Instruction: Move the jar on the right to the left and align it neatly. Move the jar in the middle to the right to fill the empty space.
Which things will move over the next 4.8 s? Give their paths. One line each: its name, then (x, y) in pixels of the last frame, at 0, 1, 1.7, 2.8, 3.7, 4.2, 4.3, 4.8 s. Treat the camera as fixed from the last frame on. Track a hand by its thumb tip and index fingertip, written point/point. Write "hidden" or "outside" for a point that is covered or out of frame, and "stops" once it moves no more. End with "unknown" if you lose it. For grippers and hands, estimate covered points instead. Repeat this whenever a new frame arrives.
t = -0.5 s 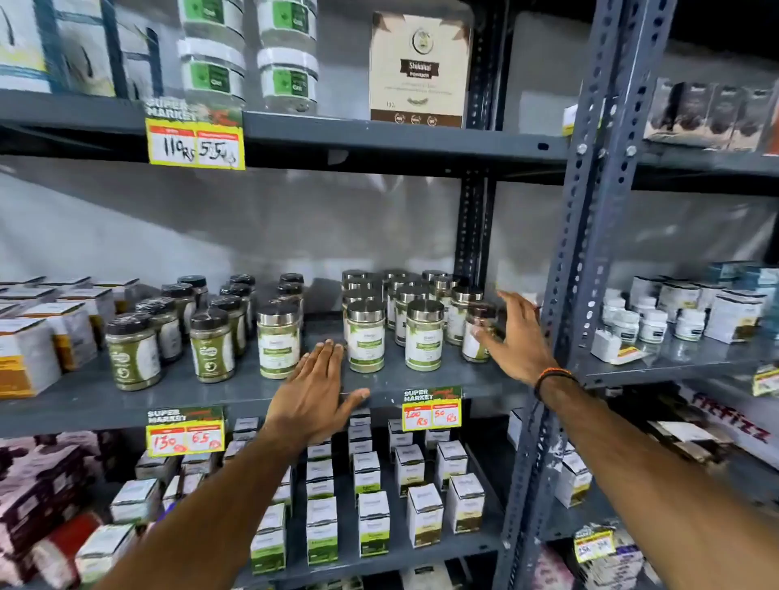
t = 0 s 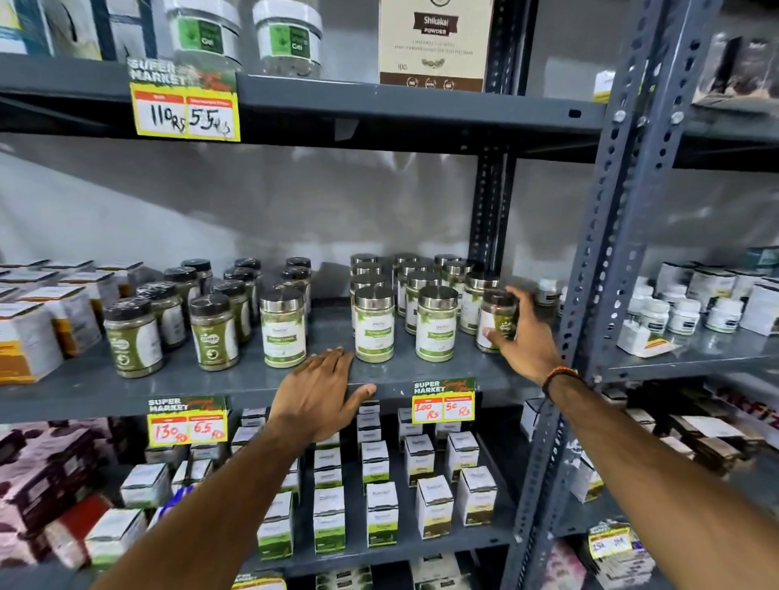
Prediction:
small olive-green jar with dark lid: (495, 321) (304, 325) (227, 346) (238, 344) stops
steel-lidded jar with white and green label: (282, 327) (282, 327) (282, 327) (282, 327) (286, 325) (395, 284) (432, 274) (508, 319)
left hand: (371, 382)/(346, 348) (211, 363)/(184, 313) (105, 399)/(91, 368) (109, 401)/(97, 368) (102, 394)/(87, 356) (221, 307)/(196, 261) (274, 306)/(248, 259) (368, 378)/(339, 347)
right hand: (485, 335)/(507, 289) (288, 340)/(322, 272) (208, 364)/(246, 302) (239, 371)/(265, 346) (268, 346)/(298, 285) (377, 308)/(409, 238) (413, 300)/(447, 230) (493, 338)/(519, 284)

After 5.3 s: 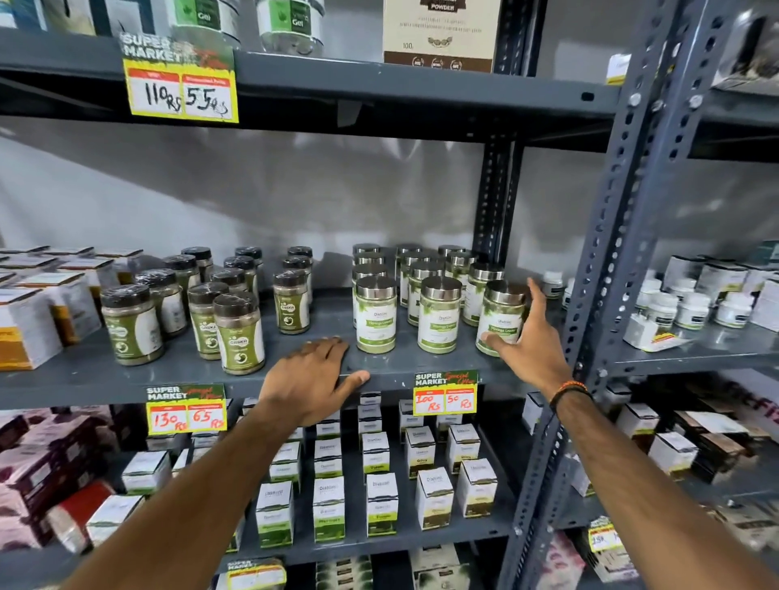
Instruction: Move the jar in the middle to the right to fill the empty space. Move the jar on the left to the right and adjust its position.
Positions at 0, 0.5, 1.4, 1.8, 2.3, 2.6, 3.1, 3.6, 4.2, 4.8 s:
small olive-green jar with dark lid: (240, 333) (240, 333) (240, 333) (240, 333) (240, 333) (240, 333) (247, 330) (276, 321) (283, 319) (287, 318)
left hand: (366, 370)/(343, 341) (366, 370)/(341, 340) (366, 370)/(339, 340) (369, 352)/(345, 304) (165, 286)/(139, 235) (83, 338)/(55, 291) (117, 375)/(101, 351) stops
right hand: (484, 339)/(529, 283) (479, 342)/(511, 332) (478, 344)/(499, 331) (485, 337)/(513, 312) (257, 308)/(284, 259) (207, 357)/(258, 284) (220, 362)/(259, 335) (255, 356)/(282, 336) (258, 353)/(285, 342) (257, 355)/(291, 346)

